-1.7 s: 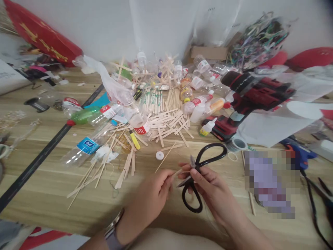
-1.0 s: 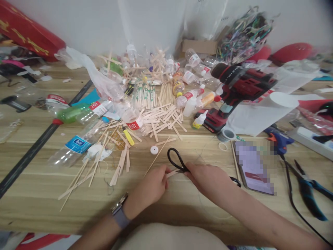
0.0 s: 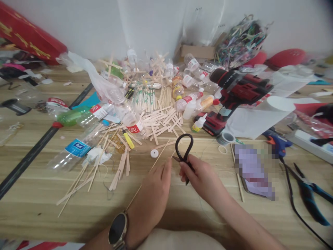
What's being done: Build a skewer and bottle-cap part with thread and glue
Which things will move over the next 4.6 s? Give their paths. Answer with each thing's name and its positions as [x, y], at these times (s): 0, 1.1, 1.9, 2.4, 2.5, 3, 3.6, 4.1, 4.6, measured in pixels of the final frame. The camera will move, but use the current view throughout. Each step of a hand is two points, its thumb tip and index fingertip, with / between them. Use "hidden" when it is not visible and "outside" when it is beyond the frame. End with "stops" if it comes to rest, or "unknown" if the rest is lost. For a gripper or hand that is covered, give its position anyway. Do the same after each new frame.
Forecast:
black scissors: [185, 160] [192, 169] [193, 170] [187, 172] [189, 168] [187, 168] [190, 167] [186, 164] [182, 166]
wooden popsicle stick: [170, 159] [176, 161] [170, 159] [172, 158] [172, 158] [173, 160] [162, 152] [172, 160] [170, 164]
left hand: [162, 179]/[171, 160] [178, 167]/[175, 177] [169, 164]/[172, 171] [170, 170]/[172, 163] [170, 170]/[172, 161] [170, 171]/[171, 164] [162, 159]/[163, 158] [172, 162]/[174, 169] [172, 163]/[175, 169]
right hand: [182, 162]/[184, 172] [186, 171]/[184, 182] [187, 170]/[181, 174] [187, 172]/[181, 172] [185, 170]/[181, 174] [186, 170]/[183, 178] [187, 168]/[185, 177] [181, 165]/[180, 174] [181, 165]/[180, 174]

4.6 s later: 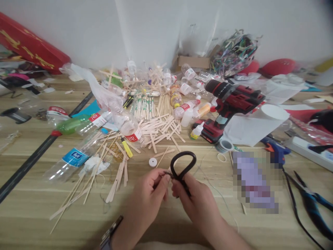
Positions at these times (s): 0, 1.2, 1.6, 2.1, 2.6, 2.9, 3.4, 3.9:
black scissors: [181, 176] [185, 177] [185, 177] [191, 179] [186, 178] [185, 181] [185, 177] [166, 176]
wooden popsicle stick: [169, 174] [170, 170] [170, 169] [166, 161] [170, 165] [171, 165] [171, 165] [161, 162]
left hand: [170, 173]/[173, 179] [168, 181]/[169, 174] [167, 179]/[171, 175] [166, 166]/[164, 170] [164, 174]/[168, 173] [162, 177]/[167, 172] [165, 183]/[171, 172] [162, 173]/[160, 171]
right hand: [179, 176]/[179, 185] [182, 179]/[179, 187] [182, 180]/[180, 189] [182, 180]/[181, 191] [182, 180]/[176, 177] [182, 184]/[178, 181] [180, 179]/[177, 185] [178, 174]/[173, 180]

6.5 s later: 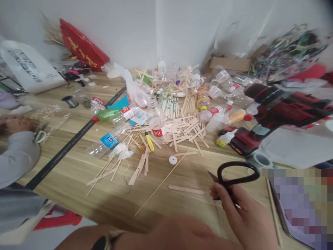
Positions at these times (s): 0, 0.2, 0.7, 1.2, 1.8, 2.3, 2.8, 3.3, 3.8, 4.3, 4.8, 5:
black scissors: [227, 183] [228, 182] [223, 183] [220, 184] [204, 183] [199, 179] [202, 176] [202, 177] stops
wooden popsicle stick: hidden hidden [144, 152] [141, 136] [163, 161] [184, 165] [188, 165] [187, 167] stops
right hand: [216, 186]/[214, 193] [217, 187]/[217, 195] [214, 188]/[213, 195] [212, 186]/[213, 198] [199, 186]/[199, 197] [198, 183]/[195, 189] [202, 181]/[198, 187] [202, 183]/[197, 186] [206, 181]/[199, 185] [201, 179]/[199, 191] [202, 181]/[197, 188] [200, 180]/[199, 192]

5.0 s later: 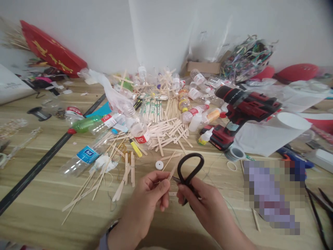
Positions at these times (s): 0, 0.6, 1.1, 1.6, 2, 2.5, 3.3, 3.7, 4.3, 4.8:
black scissors: [186, 181] [188, 181] [180, 184] [185, 181] [183, 181] [184, 185] [186, 183] [178, 189] [187, 182] [189, 182]
wooden popsicle stick: [171, 175] [166, 166] [171, 167] [171, 170] [171, 168] [172, 171] [171, 172] [171, 168] [170, 174] [168, 169]
left hand: [174, 177]/[172, 177] [165, 173]/[167, 173] [165, 181]/[169, 175] [166, 184]/[170, 173] [165, 185]/[170, 176] [162, 183]/[171, 176] [170, 178]/[168, 183] [175, 174]/[173, 172] [173, 177]/[173, 174] [170, 171]/[168, 179]
right hand: [182, 184]/[182, 196] [184, 185]/[178, 181] [183, 186]/[177, 185] [180, 181]/[177, 192] [180, 184]/[176, 193] [175, 183]/[175, 199] [175, 181]/[175, 196] [187, 188]/[177, 183] [179, 184]/[179, 200] [182, 187]/[180, 198]

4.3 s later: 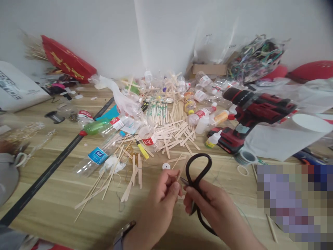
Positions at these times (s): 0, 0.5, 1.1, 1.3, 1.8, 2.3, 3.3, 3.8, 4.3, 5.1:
black scissors: [196, 185] [197, 185] [196, 186] [195, 187] [193, 187] [207, 161] [210, 169] stops
wooden popsicle stick: [178, 176] [176, 171] [178, 174] [178, 175] [181, 177] [169, 173] [191, 190] [202, 174] [211, 177] [185, 179]
thin bamboo skewer: [175, 164] [175, 164] [175, 164] [175, 164] [175, 164] [175, 164] [175, 164] [176, 172] [181, 206] [180, 189]
left hand: [181, 179]/[181, 177] [178, 174]/[176, 181] [179, 178]/[175, 188] [177, 180]/[176, 188] [175, 179]/[175, 186] [166, 175]/[165, 188] [168, 179]/[169, 184] [164, 181]/[166, 184] [167, 211]/[173, 218] [172, 197]/[184, 186]
right hand: [187, 186]/[188, 203] [190, 190]/[189, 201] [191, 189]/[184, 189] [189, 191]/[185, 198] [194, 193]/[187, 198] [206, 162]/[208, 168] [200, 191]/[202, 206] [201, 180]/[200, 188] [199, 179]/[201, 189] [186, 189]/[180, 198]

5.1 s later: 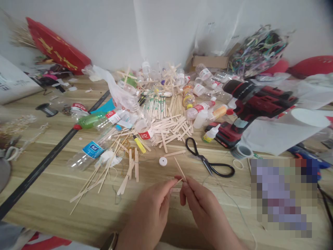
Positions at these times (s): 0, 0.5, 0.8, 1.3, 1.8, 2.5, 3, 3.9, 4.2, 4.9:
wooden popsicle stick: [182, 173] [180, 175] [179, 178] [178, 182] [178, 185] [179, 192] [179, 206] [177, 196] stops
thin bamboo skewer: [177, 183] [177, 182] [178, 187] [178, 192] [178, 194] [184, 203] [184, 216] [180, 208] stops
left hand: [168, 190]/[181, 179] [167, 190]/[179, 182] [171, 188]/[180, 191] [175, 190]/[178, 204] [175, 191]/[177, 208] [179, 201]/[190, 212] [182, 208]/[178, 234] [182, 201]/[178, 225] [182, 197]/[175, 222] [181, 196]/[178, 220]
right hand: [183, 183]/[176, 191] [184, 186]/[175, 187] [187, 191]/[176, 183] [189, 195]/[183, 208] [188, 198]/[180, 207] [192, 204]/[168, 187] [189, 217]/[164, 199] [184, 208]/[162, 200] [182, 207]/[161, 205] [183, 205]/[162, 192]

